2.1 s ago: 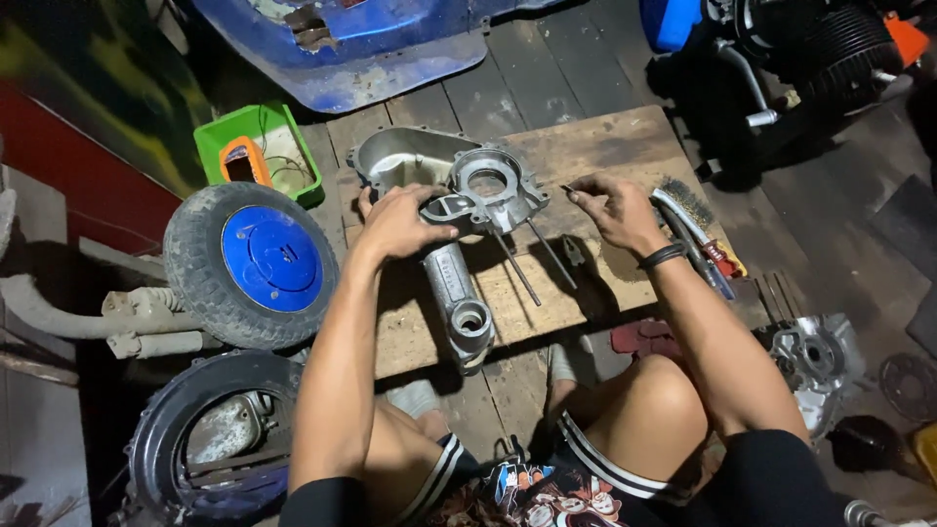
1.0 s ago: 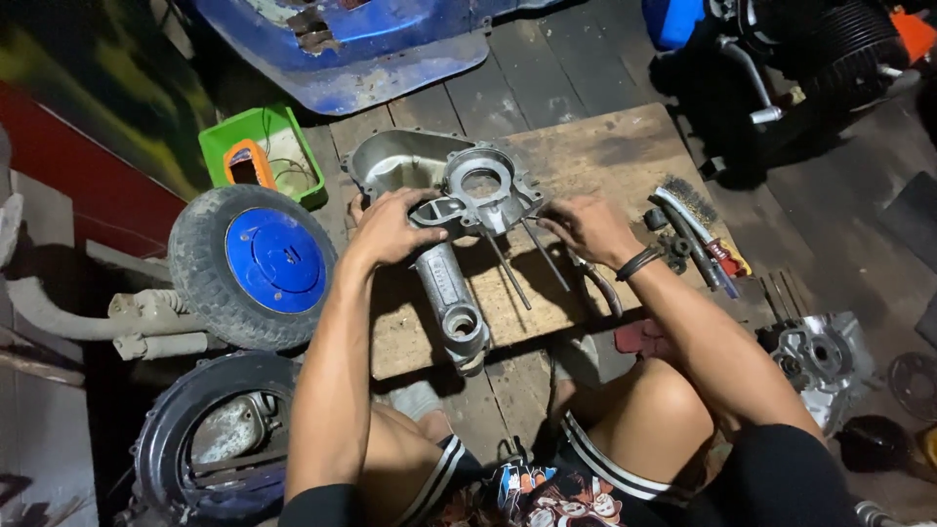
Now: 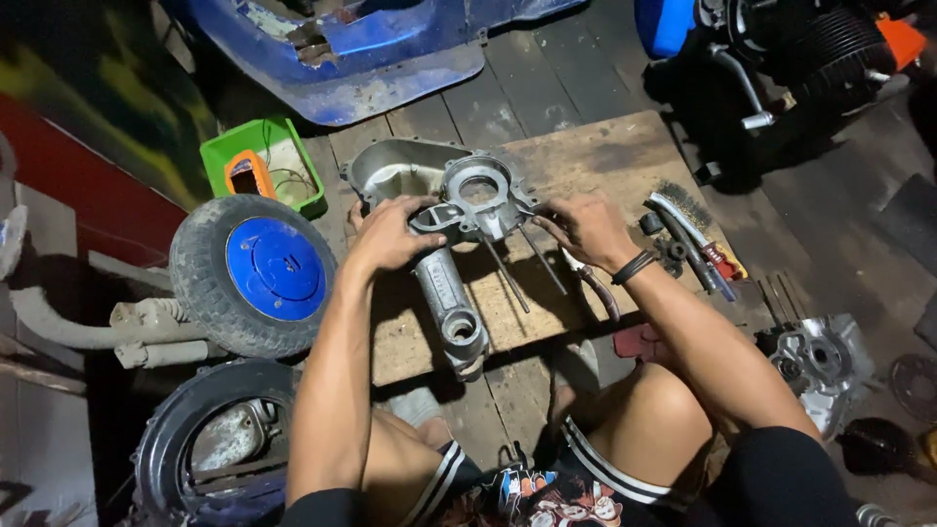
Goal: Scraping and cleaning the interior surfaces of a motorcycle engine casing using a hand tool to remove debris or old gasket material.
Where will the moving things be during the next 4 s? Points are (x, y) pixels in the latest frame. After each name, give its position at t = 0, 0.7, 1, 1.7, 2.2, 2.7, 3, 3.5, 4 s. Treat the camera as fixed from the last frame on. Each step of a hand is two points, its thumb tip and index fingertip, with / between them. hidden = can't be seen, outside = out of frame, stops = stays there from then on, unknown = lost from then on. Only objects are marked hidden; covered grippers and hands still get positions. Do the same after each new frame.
silver engine casing half with long tubular arm: (441, 222) (442, 222) (444, 221) (440, 221) (437, 224) (438, 224) (434, 225) (418, 231) (410, 233)
thin metal scraper tool: (531, 214) (538, 215) (538, 212) (536, 218) (544, 220) (554, 230) (556, 232) (570, 218) (557, 217)
left hand: (444, 241)/(437, 204) (443, 240)/(438, 204) (443, 240)/(439, 203) (441, 240)/(439, 204) (439, 242)/(433, 203) (440, 244)/(433, 206) (436, 246)/(431, 208) (420, 252)/(409, 217) (413, 252)/(401, 222)
right hand: (545, 220)/(550, 214) (549, 233)/(551, 220) (559, 227)/(551, 212) (547, 221)/(552, 217) (554, 225)/(557, 223) (559, 231)/(562, 233) (565, 236)/(565, 232) (575, 215)/(571, 212) (570, 227)/(564, 208)

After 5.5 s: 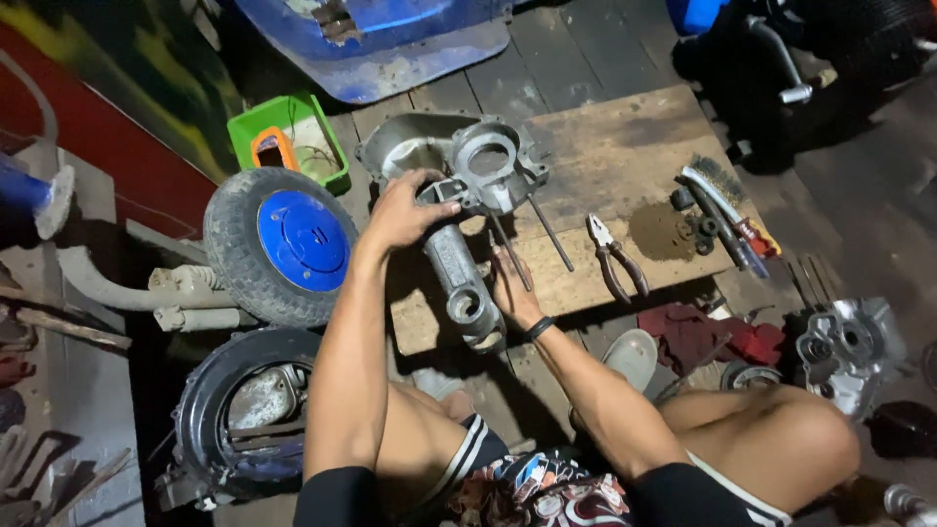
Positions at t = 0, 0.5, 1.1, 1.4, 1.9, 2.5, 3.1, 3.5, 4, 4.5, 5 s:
thin metal scraper tool: (492, 240) (490, 248) (495, 238) (496, 232) (499, 241) (499, 243) (499, 231) (503, 231) stops
left hand: (455, 212)/(441, 183) (455, 213)/(441, 184) (461, 209)/(447, 180) (460, 212)/(446, 181) (461, 215)/(446, 185) (462, 209)/(449, 180) (462, 211)/(450, 180) (463, 210)/(450, 180) (469, 210)/(456, 180) stops
right hand: (497, 249)/(491, 261) (499, 271)/(490, 263) (493, 263)/(495, 244) (497, 235)/(493, 245) (501, 255)/(498, 254) (504, 252)/(494, 243) (506, 242)/(500, 251) (505, 237)/(499, 251) (511, 229)/(504, 251) (508, 238)/(500, 253) (515, 232)/(504, 254)

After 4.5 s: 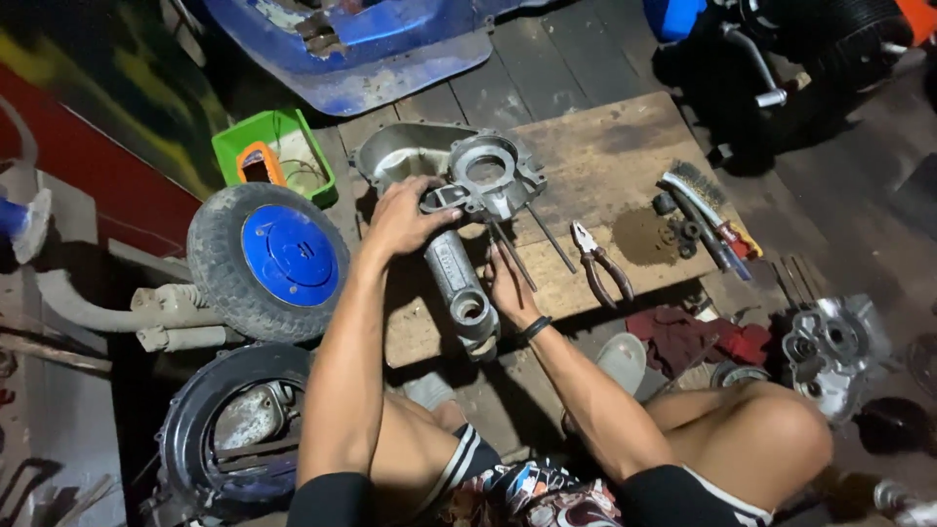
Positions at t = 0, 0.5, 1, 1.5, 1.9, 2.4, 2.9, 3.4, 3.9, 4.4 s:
silver engine casing half with long tubular arm: (449, 202) (448, 204) (447, 202) (448, 204) (446, 204) (440, 207) (442, 206) (441, 206) (437, 208) (430, 205)
thin metal scraper tool: (490, 239) (490, 239) (490, 240) (494, 249) (508, 237) (503, 238) (512, 238) (510, 236) (504, 237) (474, 250)
right hand: (492, 247)/(485, 262) (498, 241)/(488, 263) (498, 256)/(488, 270) (500, 252)/(489, 263) (511, 260)/(501, 260) (509, 252)/(505, 251) (512, 249)/(511, 248) (517, 250)/(514, 255) (506, 253)/(505, 250) (502, 269)/(503, 269)

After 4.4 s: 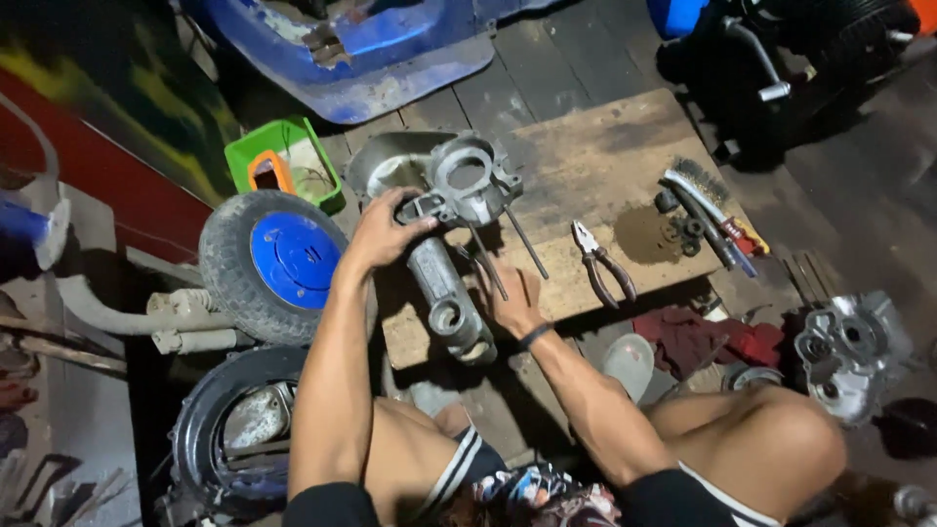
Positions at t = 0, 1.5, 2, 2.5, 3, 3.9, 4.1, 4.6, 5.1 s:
thin metal scraper tool: (471, 256) (478, 252) (474, 264) (493, 246) (490, 249) (497, 244) (484, 249) (476, 261) (512, 248)
right hand: (499, 275)/(500, 275) (481, 265)/(484, 260) (477, 276)/(483, 277) (495, 263)/(495, 256) (502, 258)/(494, 261) (504, 259)/(500, 261) (493, 268)/(494, 266) (478, 268)/(485, 271) (525, 241)/(517, 252)

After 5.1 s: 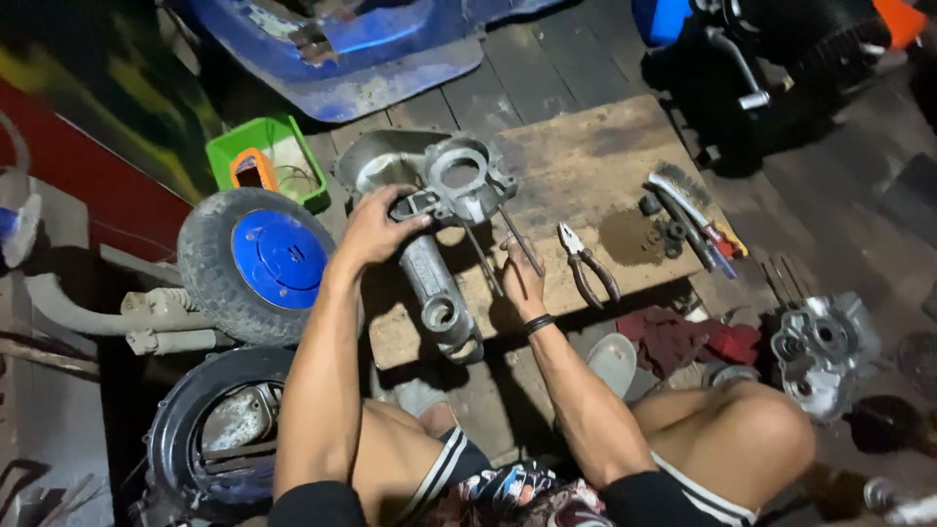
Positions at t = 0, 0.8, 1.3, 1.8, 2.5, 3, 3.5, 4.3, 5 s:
thin metal scraper tool: (499, 244) (517, 203) (532, 178) (523, 196) (524, 208) (524, 198) (537, 210) (529, 199) (535, 183)
right hand: (512, 238)/(504, 249) (530, 206)/(530, 201) (559, 182)/(554, 176) (545, 209)/(543, 196) (545, 222)/(534, 210) (533, 207)/(534, 207) (540, 214)/(542, 213) (534, 207)/(536, 212) (540, 194)/(540, 193)

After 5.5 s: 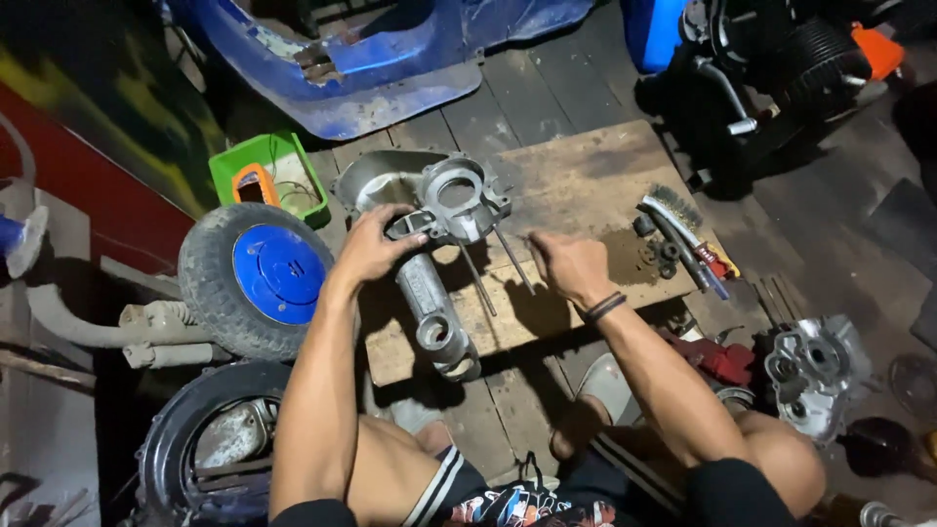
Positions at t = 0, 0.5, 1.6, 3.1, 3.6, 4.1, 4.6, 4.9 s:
thin metal scraper tool: (524, 237) (525, 220) hidden (506, 246) (527, 228) (524, 228) (521, 227) (545, 191)
right hand: (535, 246)/(536, 241) (529, 231)/(529, 229) (498, 246)/(491, 267) (504, 256)/(512, 266) (531, 239)/(530, 248) (545, 220)/(543, 225) (522, 233)/(524, 242) (542, 197)/(539, 211)

